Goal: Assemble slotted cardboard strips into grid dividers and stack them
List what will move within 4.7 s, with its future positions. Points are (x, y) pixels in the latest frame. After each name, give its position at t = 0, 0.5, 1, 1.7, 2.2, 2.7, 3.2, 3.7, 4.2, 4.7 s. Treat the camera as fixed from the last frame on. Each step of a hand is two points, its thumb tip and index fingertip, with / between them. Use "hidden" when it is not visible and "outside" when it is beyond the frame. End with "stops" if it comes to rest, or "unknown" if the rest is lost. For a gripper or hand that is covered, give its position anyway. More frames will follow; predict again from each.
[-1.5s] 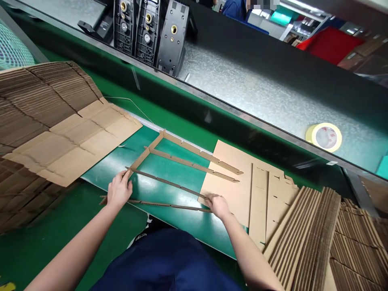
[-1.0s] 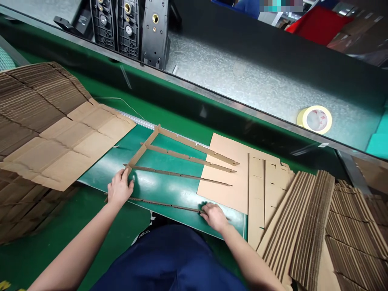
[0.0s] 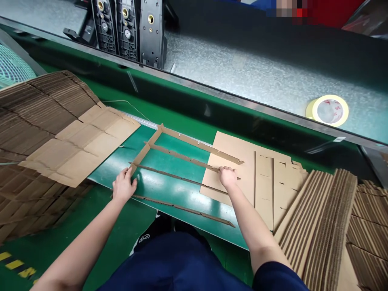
cardboard grid divider: (175, 170) (177, 174) (161, 167) (171, 167) (175, 172) (175, 172) (174, 173) (174, 172) (175, 171) (172, 170)
short slotted cardboard strip: hidden (94, 147) (82, 123) (281, 201) (254, 187) (243, 184) (238, 190) (237, 189) (234, 190) (233, 192)
left hand: (134, 177)/(130, 167) (99, 164)/(91, 155) (87, 160)/(68, 147) (215, 227)/(223, 217) (214, 227)/(226, 228) (227, 221)/(228, 215) (222, 201)/(227, 201) (221, 201)/(228, 202) (229, 182)/(235, 175) (229, 175)/(231, 176)
right hand: (219, 169)/(218, 170) (217, 185)/(219, 181) (159, 189)/(160, 182) (253, 227)/(250, 230) (239, 212)/(238, 214) (233, 209)/(233, 211) (231, 212)/(231, 215) (230, 209)/(230, 211) stops

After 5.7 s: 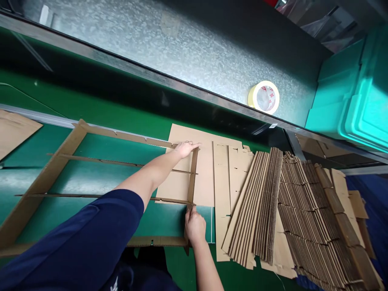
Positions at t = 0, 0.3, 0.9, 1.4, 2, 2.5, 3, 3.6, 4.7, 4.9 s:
cardboard grid divider: (109, 182) (109, 182) (128, 186) (111, 189) (86, 188) (109, 185) (112, 184) (111, 185) (114, 184) (110, 184)
short slotted cardboard strip: (191, 190) (190, 190) (184, 193) (83, 231) stops
short slotted cardboard strip: hidden hidden hidden outside (150, 172) (166, 189) (158, 187) (157, 186) (159, 190) (155, 192)
left hand: (187, 149)/(201, 144) (188, 149)/(199, 146) (54, 157)/(51, 147) outside (105, 224)/(112, 194) (124, 224)/(129, 199) stops
right hand: (190, 210)/(190, 211) (190, 209)/(191, 210) (191, 205)/(193, 207) (133, 208)/(142, 201) (139, 227)/(147, 221) (159, 221)/(163, 218) (156, 217)/(160, 216) (158, 204)/(166, 197) (163, 173)/(171, 162) (159, 171)/(168, 160)

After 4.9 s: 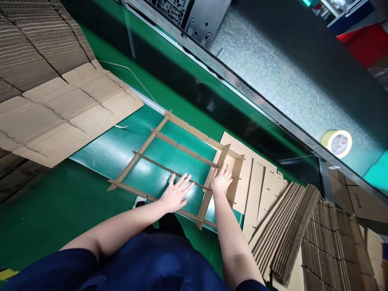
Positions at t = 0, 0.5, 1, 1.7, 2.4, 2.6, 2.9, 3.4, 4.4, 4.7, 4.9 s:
cardboard grid divider: (181, 166) (185, 167) (191, 173) (179, 175) (177, 167) (178, 166) (179, 166) stops
short slotted cardboard strip: (213, 184) (211, 187) (210, 184) (202, 181) stops
short slotted cardboard strip: hidden hidden (83, 123) (178, 134) (198, 171) (196, 170) (194, 170) (192, 170) (187, 172) stops
left hand: (190, 200)/(195, 183) (190, 199)/(195, 184) (109, 142)/(105, 132) (149, 176)/(143, 151) (168, 184)/(172, 168) (168, 184)/(172, 167) unknown
right hand: (217, 169)/(225, 163) (215, 160)/(222, 155) (206, 183)/(215, 173) (172, 183)/(177, 172) (194, 181)/(195, 183) (192, 180)/(193, 182) (190, 179)/(191, 181) (190, 178)/(193, 179) (198, 150)/(209, 143) (197, 145)/(207, 140) (194, 145)/(202, 139)

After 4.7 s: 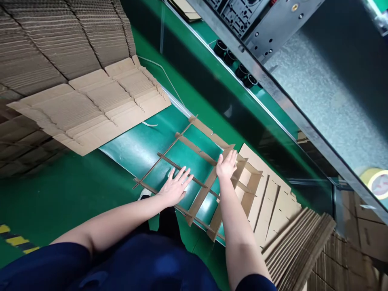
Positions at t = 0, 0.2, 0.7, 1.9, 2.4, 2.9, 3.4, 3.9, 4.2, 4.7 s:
cardboard grid divider: (200, 174) (201, 176) (202, 178) (201, 184) (202, 181) (201, 180) (203, 180) (200, 178) (201, 177) (208, 183)
short slotted cardboard strip: (249, 198) (249, 198) (249, 198) (249, 198) (249, 198) (249, 198) (249, 198) (249, 198) (249, 198) (247, 210)
short slotted cardboard strip: hidden hidden hidden (206, 168) (192, 166) (191, 168) (187, 168) (189, 167) (189, 167) (188, 171)
left hand: (187, 192)/(194, 176) (187, 192)/(194, 176) (188, 190)/(195, 176) (173, 175)/(177, 160) (170, 173)/(175, 158) (170, 174)/(175, 159) unknown
right hand: (220, 156)/(230, 152) (217, 155)/(225, 150) (203, 178)/(212, 169) (202, 175)/(200, 175) (191, 171)/(191, 172) (191, 172)/(197, 168) (186, 157)/(199, 151) (203, 138)/(214, 133) (203, 139)/(213, 134) (241, 222)/(250, 213)

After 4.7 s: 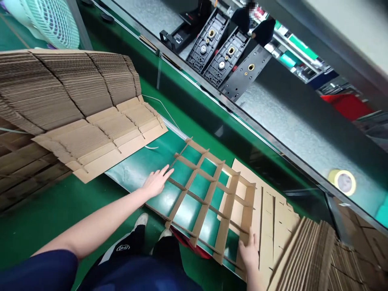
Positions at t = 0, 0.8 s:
cardboard grid divider: (206, 198) (174, 199)
short slotted cardboard strip: (246, 222) (241, 206)
short slotted cardboard strip: (226, 217) (206, 195)
short slotted cardboard strip: (207, 202) (167, 208)
short slotted cardboard strip: (187, 188) (129, 194)
left hand: (161, 181)/(170, 171) (55, 218)/(75, 202)
right hand: (242, 236)/(250, 227) (233, 207)/(228, 201)

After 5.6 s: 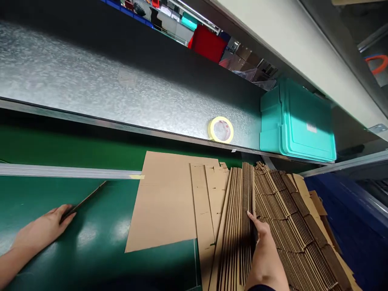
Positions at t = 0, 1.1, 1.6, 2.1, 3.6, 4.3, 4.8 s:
short slotted cardboard strip: (79, 205) (45, 202) (45, 206) (42, 204) (39, 205) (56, 184) (46, 190)
long slotted cardboard strip: hidden hidden (130, 215) (127, 193) (136, 188) (145, 179) (141, 181)
bunch of long cardboard strips: (252, 214) (107, 253) (101, 257) (101, 257) (101, 257) (101, 257) (112, 257)
left hand: (71, 210)/(71, 210) (41, 210)/(50, 196) (42, 210)/(52, 196) (40, 211)/(50, 191) (37, 213)/(51, 185) (53, 195)/(65, 167) (49, 196)/(42, 172)
right hand: (248, 210)/(256, 217) (141, 268)/(142, 245) (139, 220)/(140, 213) (133, 201)/(139, 205) (138, 190)/(139, 186) (144, 179)/(144, 177) (115, 268)/(106, 242)

